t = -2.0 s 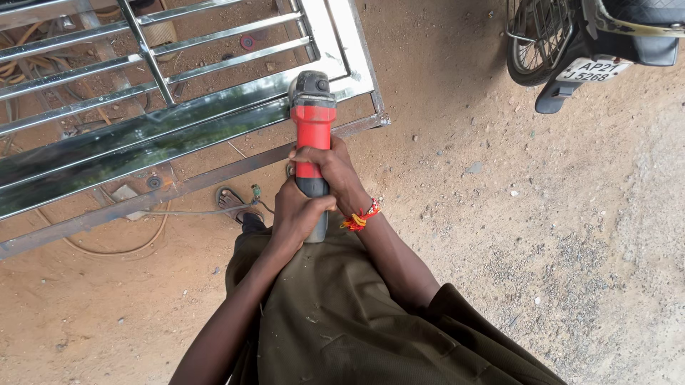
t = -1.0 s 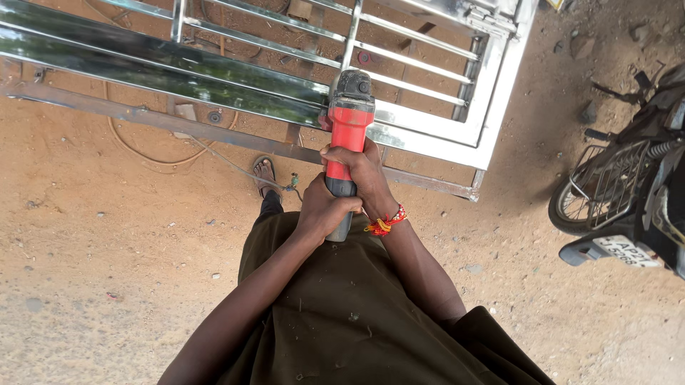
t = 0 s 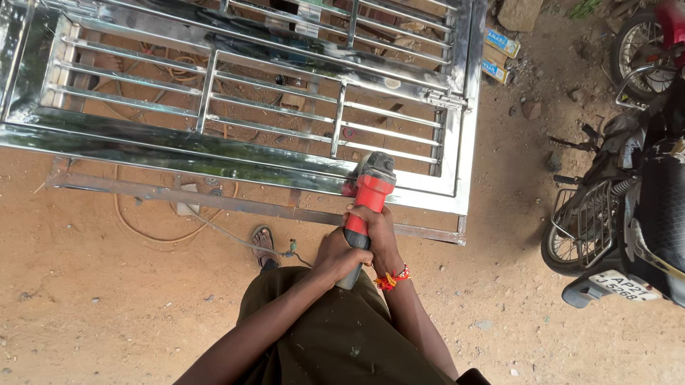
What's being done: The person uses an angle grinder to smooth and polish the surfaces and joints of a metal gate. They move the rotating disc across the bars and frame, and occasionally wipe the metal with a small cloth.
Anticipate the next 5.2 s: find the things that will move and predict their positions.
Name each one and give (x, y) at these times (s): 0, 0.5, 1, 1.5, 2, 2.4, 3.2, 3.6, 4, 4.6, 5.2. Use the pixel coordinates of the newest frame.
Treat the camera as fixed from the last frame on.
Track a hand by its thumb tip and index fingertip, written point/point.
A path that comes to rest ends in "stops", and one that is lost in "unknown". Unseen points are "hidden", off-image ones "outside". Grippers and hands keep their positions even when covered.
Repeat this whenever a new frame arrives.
red and black angle grinder: (365, 212) (355, 199) (331, 192) (363, 191) (354, 203) (363, 203) (406, 213) (336, 211) (276, 196) (289, 201) (320, 203)
left hand: (367, 260)/(359, 250) (362, 246)/(355, 236) (352, 240)/(343, 235) (376, 240)/(366, 235) (374, 249)/(362, 243) (386, 248)/(375, 241) (413, 264)/(401, 253) (365, 252)/(358, 240) (314, 224)/(311, 221) (324, 232)/(320, 232) (353, 240)/(347, 240)
right hand: (354, 207)/(353, 207) (342, 195)/(341, 191) (319, 191)/(319, 195) (352, 185)/(348, 189) (342, 200)/(339, 197) (351, 210)/(350, 205) (394, 215)/(393, 206) (324, 222)/(325, 206) (261, 206)/(257, 188) (272, 207)/(273, 196) (304, 206)/(302, 198)

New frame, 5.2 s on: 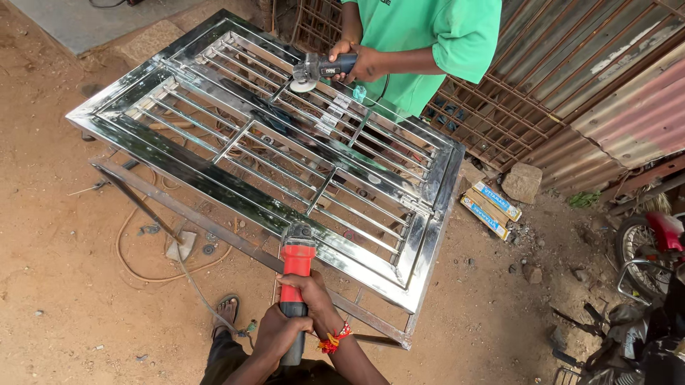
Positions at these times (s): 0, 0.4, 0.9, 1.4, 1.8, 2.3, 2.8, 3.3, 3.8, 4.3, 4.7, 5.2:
red and black angle grinder: (294, 280) (294, 292) (304, 295) (327, 293) (336, 300) (343, 302) (343, 296) (358, 302) (404, 323) (388, 321) (389, 324) (400, 330)
left hand: (309, 326)/(304, 326) (308, 335)/(299, 335) (318, 341)/(306, 339) (334, 342)/(323, 340) (338, 352)/(330, 345) (337, 358)/(328, 348) (337, 351)/(324, 331) (334, 361)/(328, 322) (271, 347)/(265, 296) (252, 357)/(250, 309) (257, 338)/(254, 294) (317, 361)/(312, 319)
right hand: (280, 276)/(283, 273) (281, 286)/(281, 285) (292, 287)/(291, 289) (315, 286)/(315, 288) (325, 289)/(323, 294) (335, 290)/(332, 294) (336, 289)/(334, 291) (360, 291)/(353, 282) (397, 315)/(392, 292) (384, 322)/(387, 299) (384, 325)/(387, 303) (398, 338)/(400, 312)

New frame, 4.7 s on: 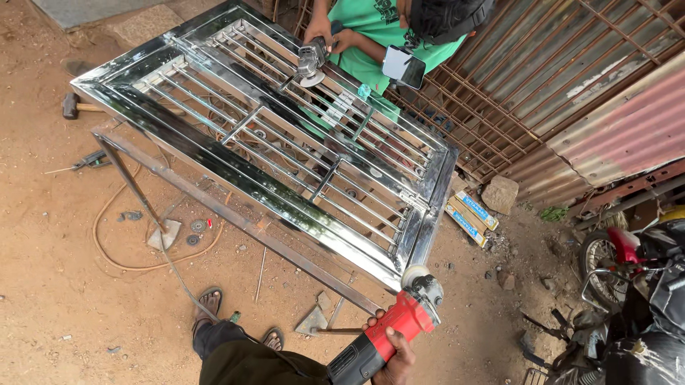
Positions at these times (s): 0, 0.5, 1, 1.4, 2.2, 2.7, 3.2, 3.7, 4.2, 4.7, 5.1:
red and black angle grinder: (392, 330) (405, 337) (379, 300) (355, 249) (365, 208) (367, 208) (368, 206) (366, 203) (365, 203) (363, 201) (358, 201)
left hand: (307, 323)/(298, 281) (357, 352)/(348, 313) (377, 361)/(359, 318) (357, 292)/(349, 278) (369, 237)/(364, 233) (369, 238)/(364, 234) (368, 236)/(364, 232) (364, 230)/(363, 229) (364, 231)/(362, 230) (363, 228)/(360, 227) (361, 227)/(354, 227)
right hand: (388, 330)/(390, 310) (404, 344)/(404, 319) (371, 295)/(369, 290) (344, 243)/(348, 243) (353, 208)/(360, 209) (354, 203)/(363, 205) (353, 202)/(361, 205) (352, 198)/(360, 203) (352, 199)/(358, 203) (351, 198)/(355, 202) (345, 198)/(351, 200)

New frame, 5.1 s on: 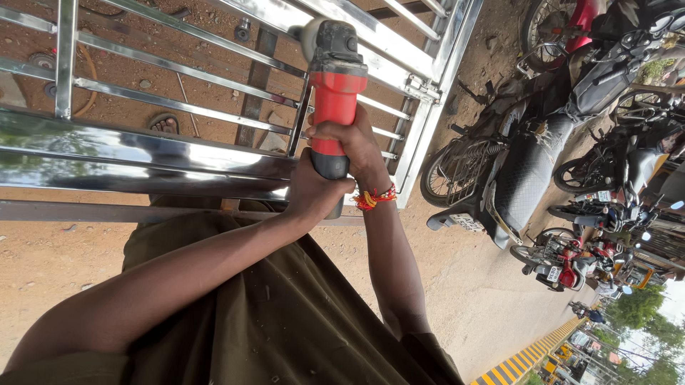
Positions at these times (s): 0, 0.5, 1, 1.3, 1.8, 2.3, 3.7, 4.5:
red and black angle grinder: (333, 115) (338, 121) (327, 148) (332, 164) (345, 195) (336, 168) (262, 66) (192, 14)
left hand: (351, 186)/(331, 161) (350, 191)/(336, 166) (353, 211)/(340, 191) (356, 219)/(338, 202) (362, 250)/(340, 221) (345, 238)/(328, 209) (289, 160)/(271, 127) (237, 121)/(221, 94)
right hand: (316, 133)/(317, 111) (321, 133)/(324, 116) (313, 163)/(315, 144) (319, 176)/(317, 161) (336, 203)/(329, 186) (321, 176)/(321, 162) (229, 80)/(241, 65) (148, 23)/(171, 13)

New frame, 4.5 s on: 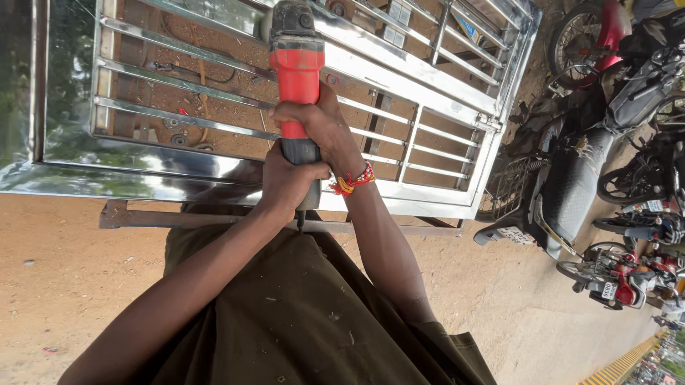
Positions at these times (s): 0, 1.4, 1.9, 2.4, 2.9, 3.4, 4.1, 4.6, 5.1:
red and black angle grinder: (299, 98) (341, 111) (264, 74) (313, 88) (399, 136) (303, 97) (388, 136) (335, 103) (400, 123)
left hand: (326, 169)/(312, 148) (360, 178)/(345, 159) (306, 142)/(289, 124) (337, 155)/(322, 133) (399, 187)/(382, 174) (328, 159)/(319, 147) (389, 190)/(377, 174) (348, 161)/(340, 150) (399, 177)/(387, 157)
right hand: (276, 111)/(285, 99) (323, 122)/(339, 103) (250, 100)/(259, 84) (301, 108)/(299, 81) (387, 139)/(389, 137) (292, 123)/(299, 114) (374, 141)/(375, 138) (323, 120)/(335, 104) (389, 133)/(391, 133)

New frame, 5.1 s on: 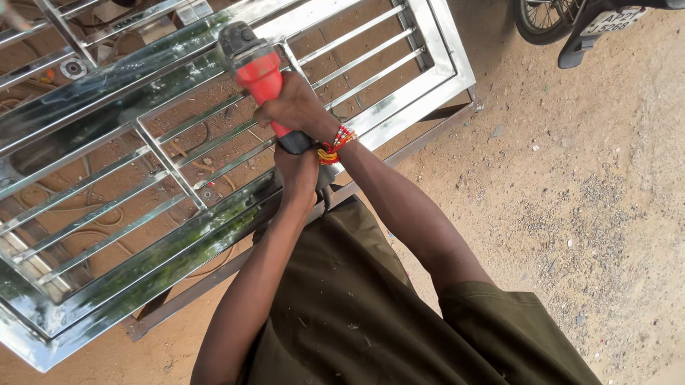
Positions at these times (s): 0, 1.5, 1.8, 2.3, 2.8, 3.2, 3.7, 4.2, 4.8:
red and black angle grinder: (270, 94) (361, 52) (321, 70) (243, 106) (271, 85) (329, 61) (263, 72) (336, 82) (426, 130)
left hand: (321, 140)/(301, 128) (394, 115)/(381, 110) (367, 120)/(348, 114) (306, 140)/(286, 132) (328, 130)/(309, 122) (365, 117)/(350, 103) (315, 123)/(305, 113) (366, 142)/(338, 129) outside
right hand: (261, 117)/(269, 113) (345, 68)/(351, 61) (310, 92)/(314, 77) (244, 134)/(248, 112) (266, 110)/(272, 99) (316, 77)/(318, 69) (259, 95)/(272, 71) (321, 92)/(325, 73) (419, 136)/(414, 115)

